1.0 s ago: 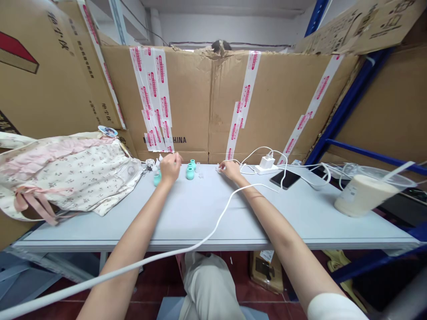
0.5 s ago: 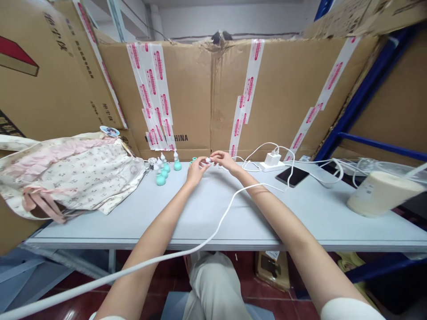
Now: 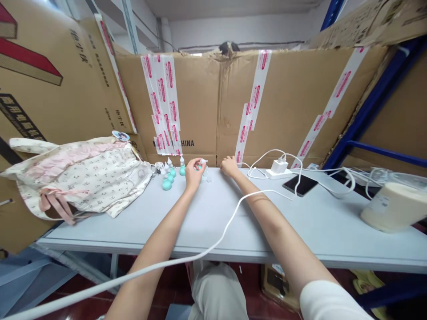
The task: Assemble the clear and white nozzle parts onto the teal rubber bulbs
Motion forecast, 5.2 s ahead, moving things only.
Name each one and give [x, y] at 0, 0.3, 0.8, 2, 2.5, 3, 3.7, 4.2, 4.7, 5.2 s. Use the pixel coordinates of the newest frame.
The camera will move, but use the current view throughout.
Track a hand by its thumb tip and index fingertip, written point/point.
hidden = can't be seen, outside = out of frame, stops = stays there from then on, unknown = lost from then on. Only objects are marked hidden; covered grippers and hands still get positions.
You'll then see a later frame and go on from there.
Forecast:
white and clear nozzle: [202, 163] [204, 163] [218, 182] [227, 180] [225, 180] [226, 182] [227, 179] [229, 180] [228, 174] [225, 177]
left hand: [204, 165]/[203, 162] [207, 164]/[204, 163] [221, 186]/[219, 183] [227, 183]/[226, 181] [225, 182]/[225, 180] [226, 183]/[226, 182] [226, 181]/[232, 178] [228, 181]/[234, 178] [226, 177]/[228, 171] [225, 178]/[224, 175]
right hand: [222, 171]/[222, 170] [221, 168]/[221, 168] [220, 180]/[220, 180] [227, 181]/[226, 181] [226, 181]/[225, 180] [226, 182]/[228, 181] [229, 181]/[227, 180] [230, 180]/[231, 181] [228, 175]/[228, 172] [227, 177]/[228, 178]

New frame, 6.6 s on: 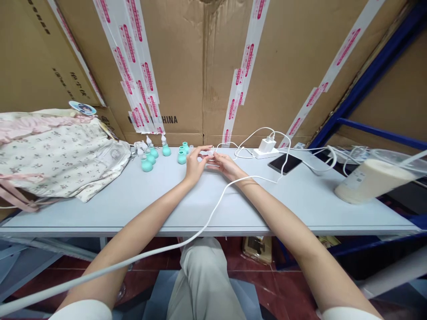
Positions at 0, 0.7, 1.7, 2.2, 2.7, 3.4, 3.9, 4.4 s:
white and clear nozzle: [209, 156] [229, 159] [191, 141] [183, 148] [185, 147] [202, 163] [204, 161] [204, 158]
left hand: [209, 153]/[211, 150] [178, 141]/[179, 140] [179, 137]/[181, 140] [184, 139]/[179, 140] [187, 144]/[185, 140] [207, 167]/[202, 161] [206, 164]/[206, 158] [205, 158]/[207, 154]
right hand: [212, 151]/[207, 155] [223, 161]/[225, 161] [189, 148]/[190, 141] [199, 154]/[201, 151] [199, 154]/[200, 154] [206, 159]/[203, 160] [205, 158]/[203, 158] [203, 160]/[203, 156]

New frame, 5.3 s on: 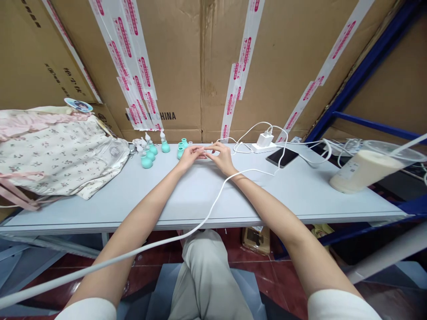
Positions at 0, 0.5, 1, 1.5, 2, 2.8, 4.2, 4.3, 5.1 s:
teal rubber bulb: [180, 155] [180, 155] [180, 155] [180, 155] [180, 155] [180, 155] [182, 151] [187, 152] [203, 158]
white and clear nozzle: [205, 153] [205, 152] [198, 149] [198, 148] [196, 145] [205, 151] [210, 148] [211, 147] [211, 153]
left hand: [206, 148]/[206, 149] [206, 148]/[203, 147] [203, 150]/[203, 144] [204, 151]/[201, 143] [201, 146]/[195, 143] [208, 151]/[206, 154] [187, 153]/[184, 149] [194, 154]/[192, 150] [210, 158]/[209, 158]
right hand: [204, 152]/[203, 149] [205, 150]/[204, 148] [222, 158]/[223, 155] [209, 148]/[211, 146] [205, 149]/[207, 150] [207, 149]/[211, 150] [212, 146]/[210, 145] [213, 145]/[212, 145] [212, 151]/[211, 153]

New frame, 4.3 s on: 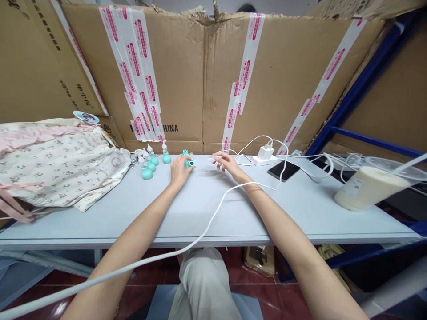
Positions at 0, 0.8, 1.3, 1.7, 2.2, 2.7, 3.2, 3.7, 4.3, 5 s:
teal rubber bulb: [188, 164] [204, 170] [204, 171] [203, 170] [195, 164] [200, 171] [197, 169] [198, 170] stops
white and clear nozzle: [211, 160] [212, 166] [212, 172] [211, 170] [201, 153] [210, 158] [207, 156] [208, 158] stops
black smartphone: [284, 171] [284, 171] [284, 171] [284, 171] [285, 168] [277, 175] [265, 199] [265, 199] [264, 202] [270, 206]
left hand: [195, 166]/[193, 162] [210, 171]/[210, 171] [210, 172]/[208, 174] [211, 173]/[208, 172] [201, 158]/[201, 163] [208, 163]/[207, 171] [206, 160]/[206, 165] [207, 162]/[205, 167] stops
right hand: [214, 158]/[212, 158] [213, 164]/[212, 166] [212, 169]/[210, 172] [208, 168]/[207, 170] [274, 171]/[260, 168] [279, 180]/[271, 170] [260, 208]/[273, 190] [262, 208]/[272, 196] [254, 199]/[266, 190] [278, 203]/[264, 203]

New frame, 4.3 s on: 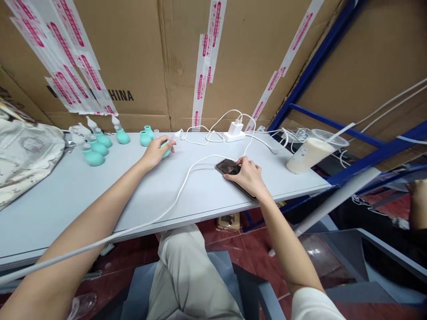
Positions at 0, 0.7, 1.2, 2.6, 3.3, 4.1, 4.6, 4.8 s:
teal rubber bulb: [165, 149] [166, 150] [166, 150] [165, 151] [164, 150] [167, 141] [180, 148] [183, 152]
white and clear nozzle: [178, 135] [178, 136] [178, 137] [177, 138] [173, 133] [155, 128] [167, 144] [170, 152]
black smartphone: [234, 175] [239, 178] [239, 178] [239, 178] [247, 159] [254, 152] stops
left hand: [175, 140]/[175, 147] [176, 141]/[175, 147] [176, 141]/[175, 148] [177, 142]/[175, 149] [172, 140]/[173, 143] [166, 135]/[163, 132] [165, 139]/[167, 141] [169, 148]/[170, 150]
right hand: [225, 174]/[236, 164] [246, 175]/[234, 176] [246, 176]/[235, 177] [245, 177]/[235, 178] [246, 166]/[254, 153] [162, 148]/[163, 137] [176, 154]/[176, 151] [176, 156]/[177, 153]

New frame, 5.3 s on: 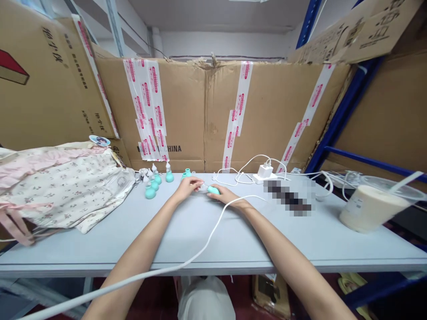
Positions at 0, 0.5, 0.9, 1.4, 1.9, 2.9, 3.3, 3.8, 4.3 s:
teal rubber bulb: [213, 190] [208, 197] [212, 194] [199, 188] [169, 181] [165, 181] stops
white and clear nozzle: [203, 188] [194, 192] [199, 191] [196, 175] [169, 169] [165, 171] stops
left hand: [203, 182]/[205, 183] [188, 167]/[200, 175] [192, 168]/[203, 176] [200, 180]/[195, 176] [172, 175]/[168, 171] [163, 173]/[164, 168] [171, 164]/[168, 164] [195, 180]/[198, 181] [183, 171]/[185, 171]
right hand: [208, 195]/[208, 192] [204, 202]/[203, 200] [206, 195]/[207, 195] [200, 201]/[200, 183] [202, 203]/[198, 196] [204, 204]/[199, 200] [205, 200]/[201, 198] [212, 191]/[207, 190] [211, 175]/[212, 171]

